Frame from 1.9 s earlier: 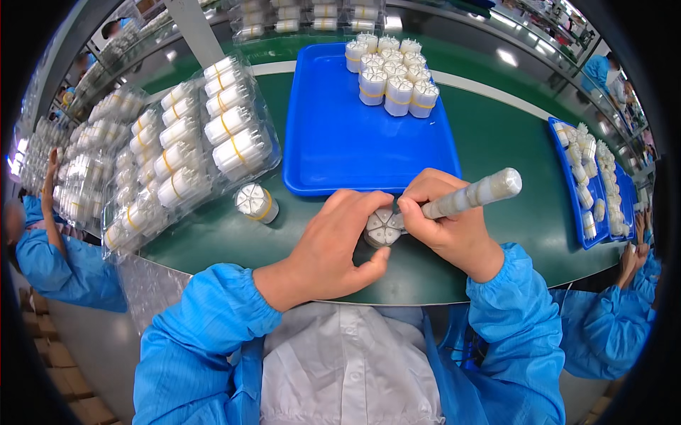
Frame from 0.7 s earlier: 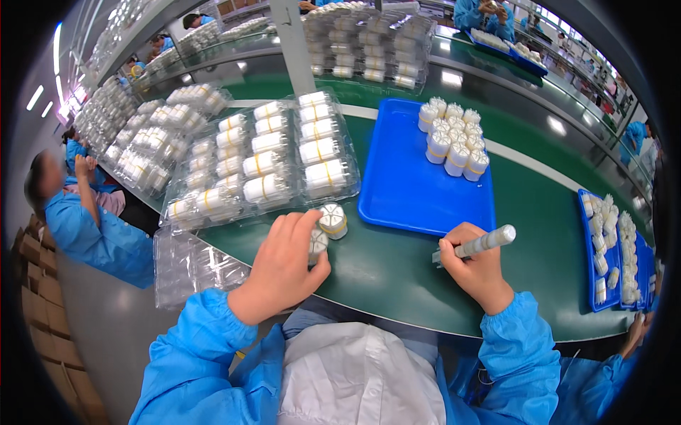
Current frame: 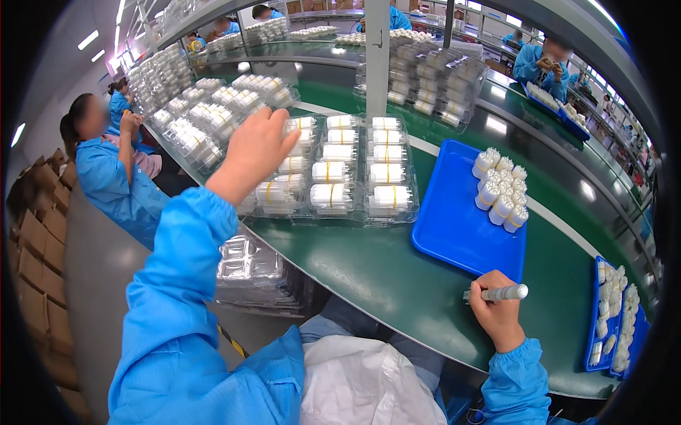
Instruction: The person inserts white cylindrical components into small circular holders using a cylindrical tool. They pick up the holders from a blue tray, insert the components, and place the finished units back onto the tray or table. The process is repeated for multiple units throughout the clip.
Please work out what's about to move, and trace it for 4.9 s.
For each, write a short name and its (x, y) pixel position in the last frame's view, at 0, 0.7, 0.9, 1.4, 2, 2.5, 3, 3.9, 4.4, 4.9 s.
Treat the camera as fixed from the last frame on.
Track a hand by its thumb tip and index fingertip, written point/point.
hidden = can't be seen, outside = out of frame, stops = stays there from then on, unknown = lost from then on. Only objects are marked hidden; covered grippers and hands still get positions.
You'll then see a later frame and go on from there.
tape-wrapped cylindrical tool: (497, 293) (470, 296) (448, 291) (430, 287) (435, 282) (544, 283) (524, 288) (522, 283) stops
white component bundle with yellow band: (488, 195) (488, 195) (487, 192) (483, 184) (474, 195) (462, 279) (458, 292) stops
left hand: (297, 135)/(284, 117) (476, 202)/(477, 197) (494, 210)/(503, 178) (483, 210)/(498, 189) (477, 198)/(488, 184) (457, 299)/(474, 261) (453, 307)/(476, 272) stops
right hand: (473, 285)/(477, 290) (451, 297)/(461, 297) (446, 302)/(456, 296) (437, 301)/(448, 296) (440, 299)/(451, 294) (507, 273)/(506, 279) (484, 277)/(488, 283) (481, 276)/(484, 281) (486, 275)/(488, 281) (487, 274)/(490, 280)

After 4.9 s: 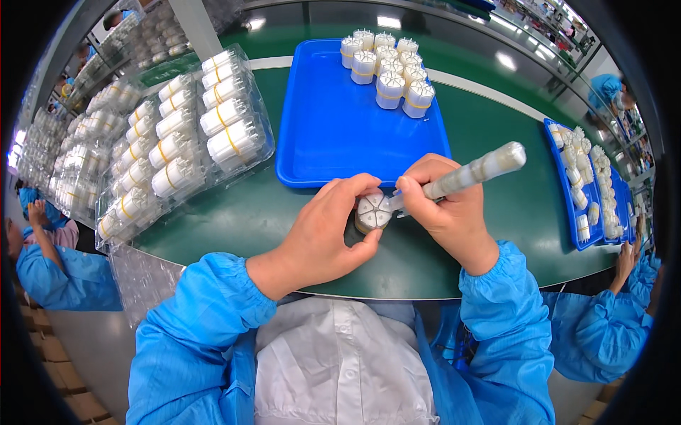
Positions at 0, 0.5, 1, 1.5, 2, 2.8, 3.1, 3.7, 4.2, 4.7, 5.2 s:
tape-wrapped cylindrical tool: (460, 178) (469, 177) (457, 176) (353, 208) (337, 213) (420, 188) (472, 189) (449, 212) (453, 205) (463, 191) (450, 196)
white component bundle with yellow band: (373, 212) (372, 212) (367, 215) (243, 198) stops
white component bundle with yellow band: (389, 90) (389, 90) (389, 90) (389, 90) (389, 90) (375, 94) (367, 235) (372, 237) (375, 237) (371, 228) (371, 229)
left hand: (372, 234)/(377, 182) (368, 232)/(376, 179) (376, 238)/(374, 192) (240, 215)/(232, 173) (392, 87)/(403, 59) (373, 99)/(386, 68) (372, 253)/(384, 191) (378, 256)/(378, 208) (376, 257)/(383, 203) (372, 247)/(372, 197) (369, 245)/(370, 187)
right hand: (397, 185)/(405, 190) (403, 182)/(410, 188) (396, 182)/(402, 190) (348, 223)/(367, 220) (347, 234)/(355, 227) (374, 217)/(382, 217) (401, 192)/(406, 197) (384, 214)/(397, 219) (387, 208)/(398, 211) (397, 195)/(407, 201) (385, 204)/(395, 206)

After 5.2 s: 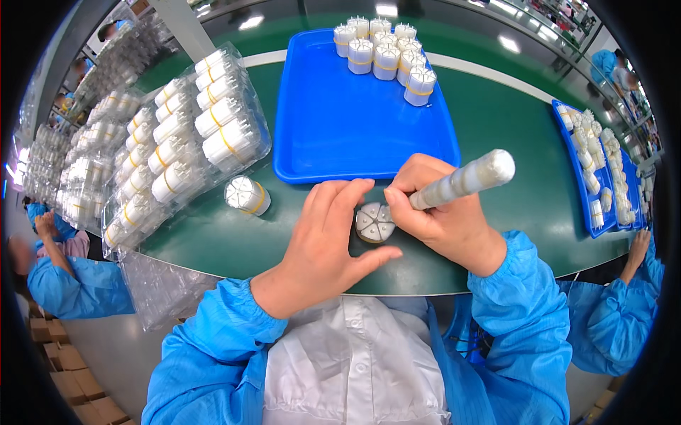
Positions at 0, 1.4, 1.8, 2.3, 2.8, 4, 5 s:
tape-wrapped cylindrical tool: (455, 185) (459, 179) (472, 158) (425, 228) (431, 218) (391, 235) (409, 222)
white component bundle with yellow band: (247, 195) (247, 195) (247, 195) (247, 195) (182, 172) hidden hidden
white component bundle with yellow band: (375, 223) (377, 220) (368, 216) (223, 230) (176, 223) hidden hidden
left hand: (373, 239)/(370, 179) (375, 243)/(380, 185) (371, 235)/(368, 187) (234, 236)/(216, 194) (172, 181)/(155, 158) (307, 37)/(304, 31) (379, 70)/(382, 52)
right hand: (387, 196)/(398, 198) (391, 189)/(399, 192) (405, 169)/(412, 178) (374, 220)/(387, 223) (388, 213)/(396, 218) (367, 222)/(382, 224) (376, 214)/(388, 216)

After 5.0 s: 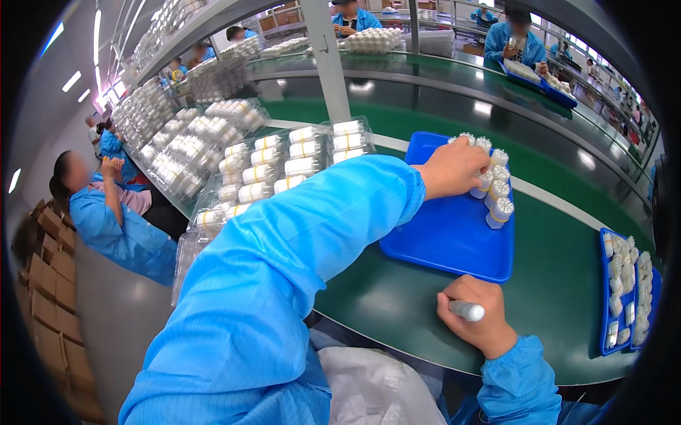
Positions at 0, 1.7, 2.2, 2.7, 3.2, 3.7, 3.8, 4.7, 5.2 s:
tape-wrapped cylindrical tool: (463, 309) (493, 296) (494, 299) (498, 294) (505, 288) (499, 295) (499, 294) (522, 280) (521, 268)
white component bundle with yellow band: hidden (431, 301) (434, 301) (435, 302) (437, 300) (436, 302) (436, 302) (417, 293) (371, 259)
white component bundle with yellow band: (481, 185) (481, 185) (481, 185) (481, 185) (481, 185) (481, 185) (481, 185) (481, 185) (460, 247)
left hand: (476, 185)/(482, 171) (430, 317)/(444, 276) (430, 315)/(446, 275) (429, 318)/(446, 274) (431, 321)/(449, 274) (434, 322)/(448, 277) (431, 318)/(446, 273) (416, 306)/(422, 274) (447, 259)/(461, 233)
right hand: (441, 296)/(449, 300) (448, 288)/(456, 291) (447, 287)/(455, 291) (450, 285)/(457, 289) (455, 285)/(461, 287) (448, 288)/(456, 290) (448, 289)/(456, 291) (474, 272)/(477, 279) (483, 258)/(485, 265)

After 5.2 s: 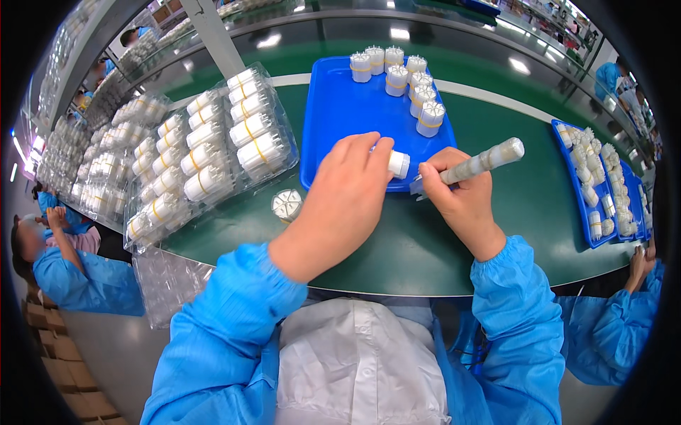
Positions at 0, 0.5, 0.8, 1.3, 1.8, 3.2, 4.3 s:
tape-wrapped cylindrical tool: (469, 168) (490, 170) (469, 184) (455, 198) (456, 185) (460, 184) (448, 188)
white component bundle with yellow band: (392, 163) (380, 202) (384, 210) (385, 214) (386, 214) (391, 220) (292, 209)
left hand: (379, 180)/(385, 146) (385, 212)/(391, 178) (392, 230)/(389, 189) (396, 233)/(387, 193) (392, 229)/(395, 189) (387, 236)/(389, 184) (308, 223)/(287, 183)
right hand: (420, 167)/(425, 174) (429, 169)/(433, 174) (408, 189)/(416, 193) (396, 195)/(407, 198) (397, 194)/(408, 194) (405, 194)/(413, 195) (409, 194)/(418, 199)

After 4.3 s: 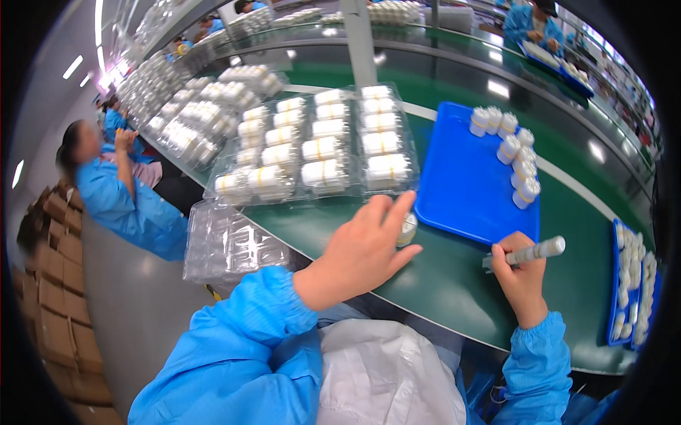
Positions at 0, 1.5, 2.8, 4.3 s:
tape-wrapped cylindrical tool: (525, 254) (505, 269) (507, 268) (467, 294)
clear plastic blister tray: (234, 244) (234, 244) (183, 244) (377, 146)
left hand: (410, 245)/(407, 205) (339, 252)/(330, 243) (212, 250)/(211, 245) (466, 138)/(455, 127)
right hand: (494, 249)/(499, 256) (478, 264)/(485, 266) (481, 261)/(487, 266) (457, 279)/(470, 281)

